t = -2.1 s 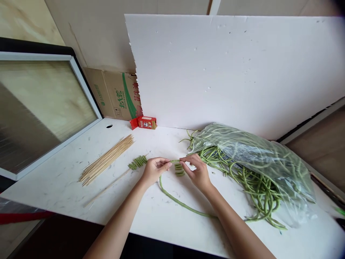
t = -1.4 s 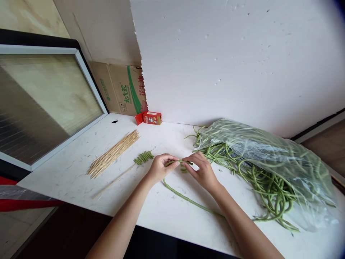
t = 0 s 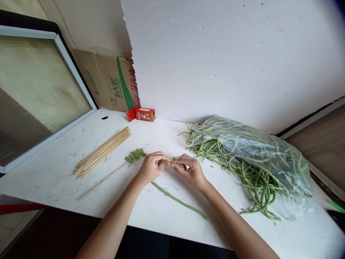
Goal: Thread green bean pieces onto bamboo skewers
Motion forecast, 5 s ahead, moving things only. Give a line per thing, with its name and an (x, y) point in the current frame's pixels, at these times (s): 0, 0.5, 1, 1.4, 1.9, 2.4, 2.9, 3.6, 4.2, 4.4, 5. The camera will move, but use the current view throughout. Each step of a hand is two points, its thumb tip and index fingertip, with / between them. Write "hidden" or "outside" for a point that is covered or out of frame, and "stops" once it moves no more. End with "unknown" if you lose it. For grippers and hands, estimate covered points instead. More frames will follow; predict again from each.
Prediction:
long green bean: (167, 194) (170, 195) (171, 201) (174, 203) (168, 204) (171, 208) (172, 207) (170, 208) (168, 205) (167, 205) (162, 202)
short green bean piece: hidden hidden hidden hidden hidden (185, 158) (176, 156) hidden hidden hidden hidden
left hand: (168, 161)/(171, 163) (169, 162)/(173, 164) (172, 160)/(171, 167) (172, 158)/(170, 168) (172, 164)/(171, 171) (167, 155)/(169, 161) (164, 155)/(169, 154) (172, 161)/(168, 154) (172, 163)/(171, 158) (173, 164)/(171, 157) (172, 163)/(172, 162)
right hand: (173, 166)/(170, 163) (175, 167)/(172, 166) (175, 166)/(171, 161) (175, 164)/(172, 161) (175, 168)/(173, 169) (182, 157)/(178, 155) (175, 154)/(173, 155) (173, 164)/(169, 158) (175, 162)/(172, 158) (175, 161)/(172, 158) (174, 164)/(172, 163)

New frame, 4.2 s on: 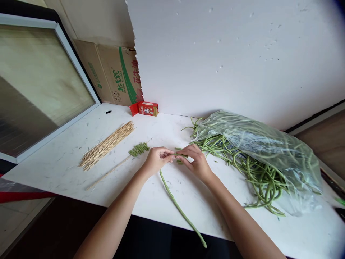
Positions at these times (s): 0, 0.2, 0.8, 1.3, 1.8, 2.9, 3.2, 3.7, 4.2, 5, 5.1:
long green bean: (171, 198) (171, 197) (166, 195) (155, 198) (156, 200) (156, 199) (157, 199) (155, 199) stops
left hand: (176, 157)/(175, 153) (177, 158)/(175, 152) (176, 158)/(176, 157) (174, 159)/(178, 160) (177, 160)/(180, 162) (177, 156)/(179, 156) (179, 155)/(180, 157) (175, 155)/(178, 157) (167, 156)/(176, 159) (174, 156)/(178, 157) (175, 156)/(178, 156)
right hand: (179, 157)/(176, 153) (180, 156)/(177, 153) (178, 159)/(176, 158) (179, 161)/(177, 161) (181, 163)/(180, 164) (181, 156)/(179, 152) (182, 155)/(180, 151) (180, 158)/(175, 155) (178, 158)/(176, 161) (180, 156)/(179, 164) (179, 157)/(177, 159)

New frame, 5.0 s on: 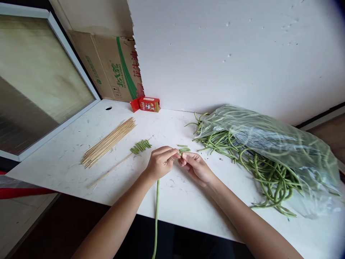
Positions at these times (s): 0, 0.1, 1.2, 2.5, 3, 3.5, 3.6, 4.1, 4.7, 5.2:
long green bean: (157, 201) (157, 201) (158, 201) (157, 198) (157, 199) (158, 196) (161, 196) (159, 193) (153, 184) (153, 184)
left hand: (178, 154)/(181, 155) (179, 154)/(181, 155) (180, 154)/(182, 155) (172, 143)/(172, 144) (172, 147)/(175, 144) (181, 154)/(181, 143) (182, 155)/(182, 146) (180, 154)/(180, 152) (179, 153)/(180, 154) (179, 154)/(180, 155)
right hand: (183, 154)/(182, 163) (182, 155)/(180, 157) (182, 155)/(180, 152) (182, 142)/(180, 142) (194, 139)/(188, 136) (181, 154)/(179, 152) (184, 152)/(182, 150) (183, 154)/(181, 150) (182, 157)/(179, 156) (183, 157)/(180, 157)

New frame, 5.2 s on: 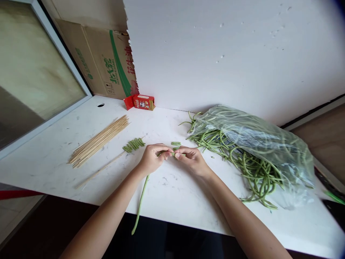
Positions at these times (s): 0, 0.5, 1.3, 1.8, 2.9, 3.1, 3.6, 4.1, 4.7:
long green bean: (146, 182) (148, 184) (148, 182) (148, 181) (153, 177) (151, 177) (154, 172) (145, 178) (146, 179)
short green bean piece: hidden hidden (186, 142) (177, 141) hidden hidden hidden hidden hidden
left hand: (173, 152)/(173, 153) (174, 150)/(171, 160) (164, 142)/(168, 145) (161, 144)/(168, 142) (175, 152)/(173, 150) (175, 153)/(174, 152) (175, 153)/(174, 151) (176, 154)/(174, 152) (177, 155)/(178, 156)
right hand: (176, 155)/(174, 155) (176, 155)/(172, 153) (182, 140)/(180, 138) (180, 139)/(174, 141) (178, 150)/(174, 147) (178, 151)/(174, 150) (179, 148)/(178, 147) (178, 151)/(175, 149) (178, 152)/(177, 152)

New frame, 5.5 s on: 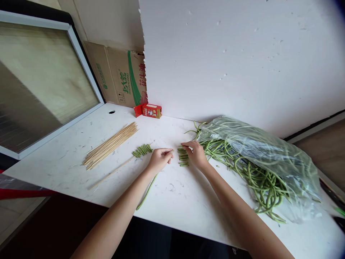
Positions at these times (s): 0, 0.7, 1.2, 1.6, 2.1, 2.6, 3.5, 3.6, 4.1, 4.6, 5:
long green bean: (154, 178) (152, 179) (157, 177) (177, 157) (170, 158) (170, 159) (169, 160) (169, 160) (168, 158) (168, 154) (167, 150)
short green bean piece: hidden hidden hidden hidden hidden hidden hidden hidden (191, 157) (188, 149) (182, 145)
left hand: (174, 152)/(175, 154) (176, 154)/(175, 149) (182, 161)/(179, 155) (179, 159)/(178, 156) (180, 159)/(179, 157) (180, 160)/(180, 158) (181, 160)/(182, 162) (182, 160)/(183, 162) (181, 159)/(181, 159) (177, 153)/(176, 151) (173, 147)/(173, 150)
right hand: (185, 146)/(180, 144) (189, 146)/(184, 142) (186, 156)/(183, 154) (185, 159)/(184, 155) (186, 158)/(184, 156) (183, 161)/(181, 158) (185, 160)/(183, 162) (185, 161)/(183, 161) (191, 158)/(187, 158) (187, 148)/(184, 146) (182, 144)/(177, 144)

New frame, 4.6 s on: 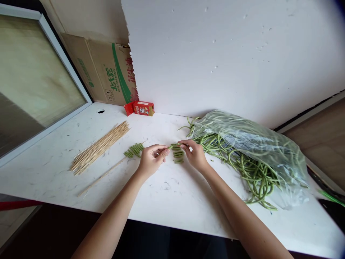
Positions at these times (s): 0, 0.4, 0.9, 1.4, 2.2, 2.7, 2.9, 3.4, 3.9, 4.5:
long green bean: (161, 152) (159, 148) (170, 156) (186, 152) (175, 150) (174, 152) (176, 153) (178, 155) (171, 139) (171, 138)
short green bean piece: (182, 145) (176, 142) (175, 143) hidden hidden hidden hidden hidden hidden hidden
short green bean piece: hidden hidden hidden hidden hidden hidden hidden hidden (190, 148) (178, 141)
left hand: (170, 150)/(169, 149) (166, 145)/(166, 147) (176, 156)/(173, 157) (193, 155)/(188, 153) (183, 150)/(186, 151) (186, 152)/(187, 153) (188, 153)/(186, 154) (190, 154)/(187, 162) (175, 139)/(178, 137) (171, 139)/(174, 136)
right hand: (181, 144)/(177, 142) (176, 140)/(172, 141) (185, 144)/(178, 141) (193, 152)/(190, 149) (187, 153)/(185, 151) (188, 153)/(185, 153) (189, 152)/(187, 153) (189, 154)/(187, 156) (187, 146)/(184, 142) (177, 139)/(173, 141)

